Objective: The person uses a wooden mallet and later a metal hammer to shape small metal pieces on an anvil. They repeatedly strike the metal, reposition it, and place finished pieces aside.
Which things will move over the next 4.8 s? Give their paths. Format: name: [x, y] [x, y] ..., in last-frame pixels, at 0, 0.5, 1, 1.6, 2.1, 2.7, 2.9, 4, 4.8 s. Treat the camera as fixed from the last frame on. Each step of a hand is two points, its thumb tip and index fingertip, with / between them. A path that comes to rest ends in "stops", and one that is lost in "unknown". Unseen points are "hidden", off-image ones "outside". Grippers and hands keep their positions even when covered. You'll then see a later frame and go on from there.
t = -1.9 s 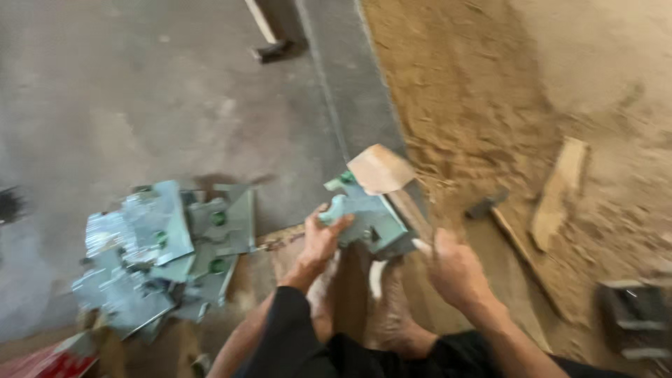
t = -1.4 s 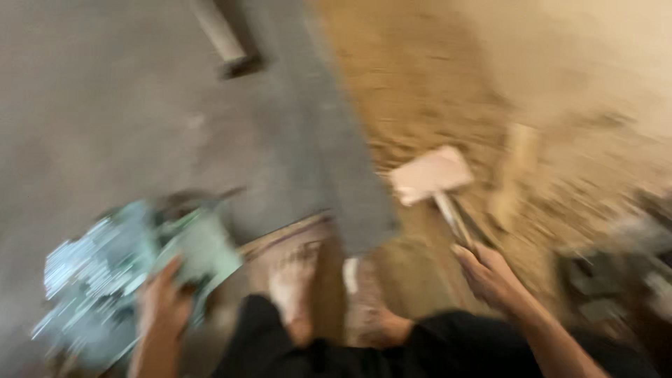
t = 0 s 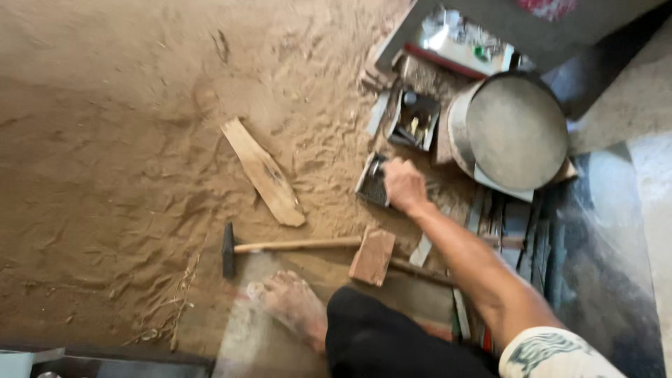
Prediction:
notched pale green metal plate: [21, 364] outside outside outside outside outside outside outside outside
small black rivet box: [380, 181] [373, 182] [257, 178] [170, 224] stops
wooden-handled metal hammer: [286, 246] [286, 246] [286, 246] [286, 246] [286, 246] [286, 246] [286, 246] [240, 250] outside
handful of small rivets: hidden hidden hidden hidden hidden [150, 247] [174, 239] hidden [110, 343]
left hand: [102, 294]/[31, 301] outside outside outside outside outside outside outside outside
right hand: [385, 169]/[379, 163] [369, 211]/[371, 156] [275, 216]/[229, 161] [161, 239]/[161, 232] [146, 252]/[158, 249] [132, 238]/[124, 238] [136, 209]/[138, 242] [248, 274]/[254, 260] [110, 349]/[92, 356]

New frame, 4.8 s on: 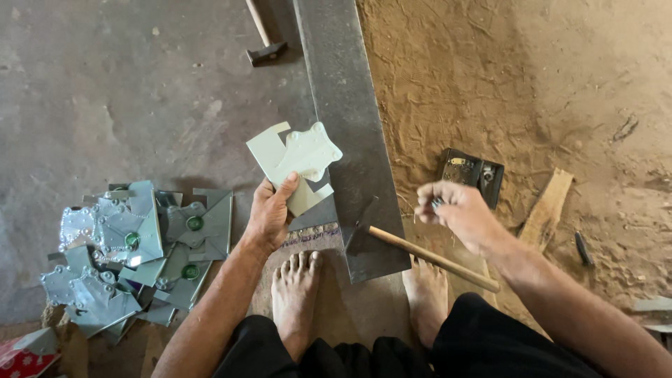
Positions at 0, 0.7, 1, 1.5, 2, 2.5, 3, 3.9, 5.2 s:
notched pale green metal plate: [294, 163] [276, 162] [283, 159] [332, 161] [332, 162] [332, 161] [333, 161] [333, 159] [316, 169]
wooden-handled metal hammer: [412, 249] [412, 249] [412, 249] [399, 240] [409, 217] [395, 198] [393, 197] [416, 182] [510, 223]
left hand: [292, 177]/[296, 170] [268, 173]/[274, 168] [276, 170]/[279, 164] [334, 176]/[333, 169] [335, 178]/[330, 170] [333, 178]/[326, 173] [332, 177]/[324, 172] [333, 175]/[323, 167] [312, 185]/[308, 174]
right hand: [431, 206]/[419, 196] [357, 174]/[359, 174] [344, 181]/[340, 175] [408, 252]/[420, 237] [429, 241]/[443, 240] [412, 224]/[428, 223] [407, 223]/[424, 222] [434, 212]/[441, 218] [426, 208]/[427, 231]

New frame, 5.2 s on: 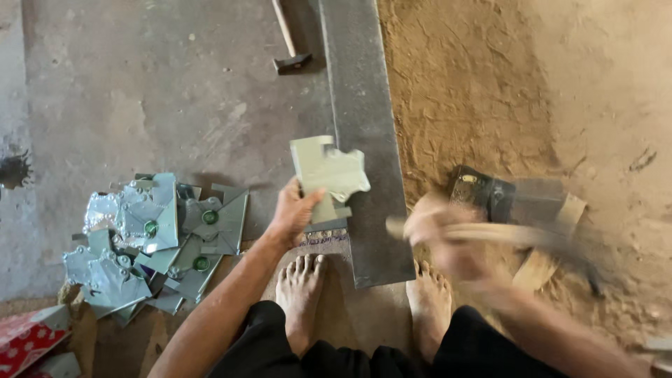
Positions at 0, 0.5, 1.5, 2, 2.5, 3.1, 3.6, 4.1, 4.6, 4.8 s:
notched pale green metal plate: [329, 176] [345, 179] [345, 179] [345, 179] [345, 179] [345, 179] [345, 179] [345, 179] [326, 182] [313, 174]
wooden-handled metal hammer: [504, 235] hidden hidden hidden hidden hidden hidden [571, 277] stops
wooden-handled metal hammer: hidden hidden hidden outside outside [43, 239] [226, 213] [435, 267] [428, 261] [428, 261]
left hand: [324, 190]/[320, 179] [302, 189]/[299, 180] outside outside [6, 230]/outside [65, 276]/[43, 275] [215, 244]/[213, 231] [409, 266]/[424, 235] [329, 187]/[327, 180] [314, 177]/[317, 170]
right hand: [427, 216]/[426, 237] [407, 269]/[406, 272] [276, 253]/[285, 258] [275, 259]/[284, 262] [270, 258]/[278, 265] [274, 245]/[284, 246] [500, 215]/[488, 219] [447, 302]/[458, 295] [451, 254]/[445, 252] [434, 227]/[426, 219]

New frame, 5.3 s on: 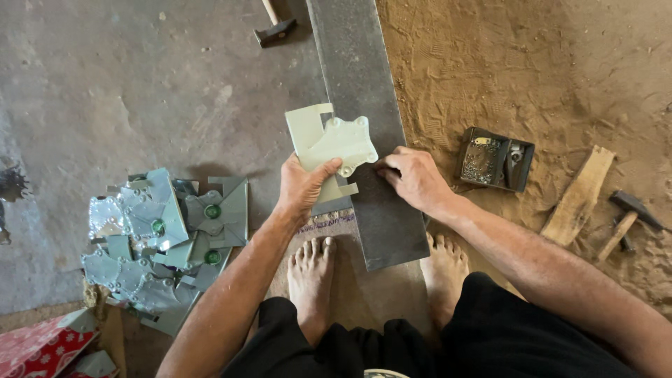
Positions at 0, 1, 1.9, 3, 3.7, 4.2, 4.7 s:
notched pale green metal plate: [330, 147] [344, 161] [349, 158] [352, 155] [370, 145] [321, 130] [352, 129]
wooden-handled metal hammer: [473, 225] [471, 201] [422, 198] [444, 182] [421, 238] stops
left hand: [339, 162]/[326, 148] [349, 174]/[338, 160] [352, 172]/[339, 157] [353, 169]/[340, 152] [362, 131]/[298, 96] [305, 155]/[306, 146] [347, 142]/[334, 141]
right hand: [380, 174]/[375, 166] [494, 225]/[506, 226] [446, 225]/[469, 230] [469, 222]/[469, 228] [459, 228]/[454, 233] [406, 168]/[408, 170] [409, 170]/[416, 173]

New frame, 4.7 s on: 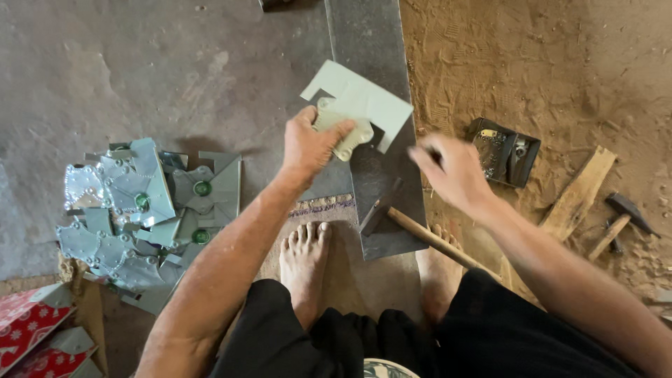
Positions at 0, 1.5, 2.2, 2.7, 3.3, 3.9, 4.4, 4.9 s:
notched pale green metal plate: [355, 108] [358, 116] [362, 118] [348, 92] [350, 88] [360, 104] stops
wooden-handled metal hammer: [422, 233] [422, 177] [410, 222] [429, 233] [429, 233] [417, 227] [436, 167] [417, 165]
left hand: [350, 122]/[336, 120] [361, 137]/[334, 132] [348, 127]/[324, 123] [337, 117]/[335, 135] [348, 111]/[349, 119] [357, 135]/[353, 135] stops
right hand: [413, 157]/[420, 161] [446, 206]/[441, 220] [433, 231]/[438, 240] [429, 162]/[421, 162] [374, 149]/[372, 141] [424, 252]/[446, 244] [447, 196]/[466, 205] [434, 193]/[457, 198]

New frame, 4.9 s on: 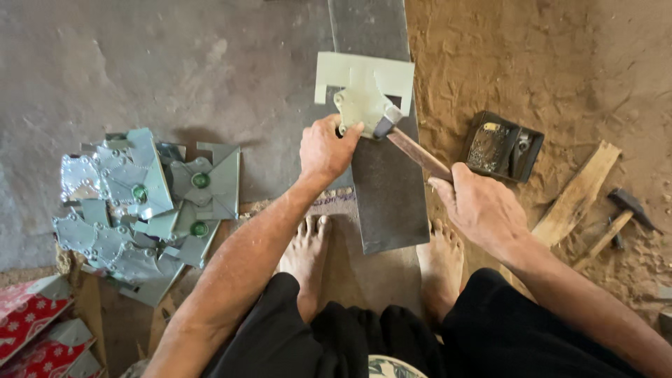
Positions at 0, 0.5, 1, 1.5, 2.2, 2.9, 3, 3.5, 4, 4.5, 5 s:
notched pale green metal plate: [364, 91] [365, 93] [216, 62] stops
notched pale green metal plate: [134, 177] [134, 177] [134, 177] [89, 128] [354, 110] [352, 110] [352, 110] [356, 110] [356, 111] [319, 101] [333, 101]
wooden-handled metal hammer: [420, 155] [482, 174] [425, 208] [425, 208] [425, 208] [434, 162] [431, 160] [414, 157] [547, 153] [418, 209] [425, 208]
left hand: [361, 123]/[351, 122] [362, 126]/[348, 125] [178, 150]/[133, 134] [65, 142]/[54, 136] [353, 118]/[343, 103] [351, 123]/[333, 115] [351, 123]/[334, 116] [351, 123]/[333, 114] [351, 122]/[332, 115] [322, 103]/[322, 87] [330, 117]/[320, 95]
right hand: [436, 184]/[460, 190] [442, 183]/[449, 172] [444, 201]/[442, 204] [420, 153]/[416, 160] [429, 169]/[439, 172] [453, 203]/[469, 207] [446, 196]/[469, 201] [438, 196]/[458, 198] [466, 186]/[466, 198] [427, 216]/[432, 212] [435, 171]/[429, 161]

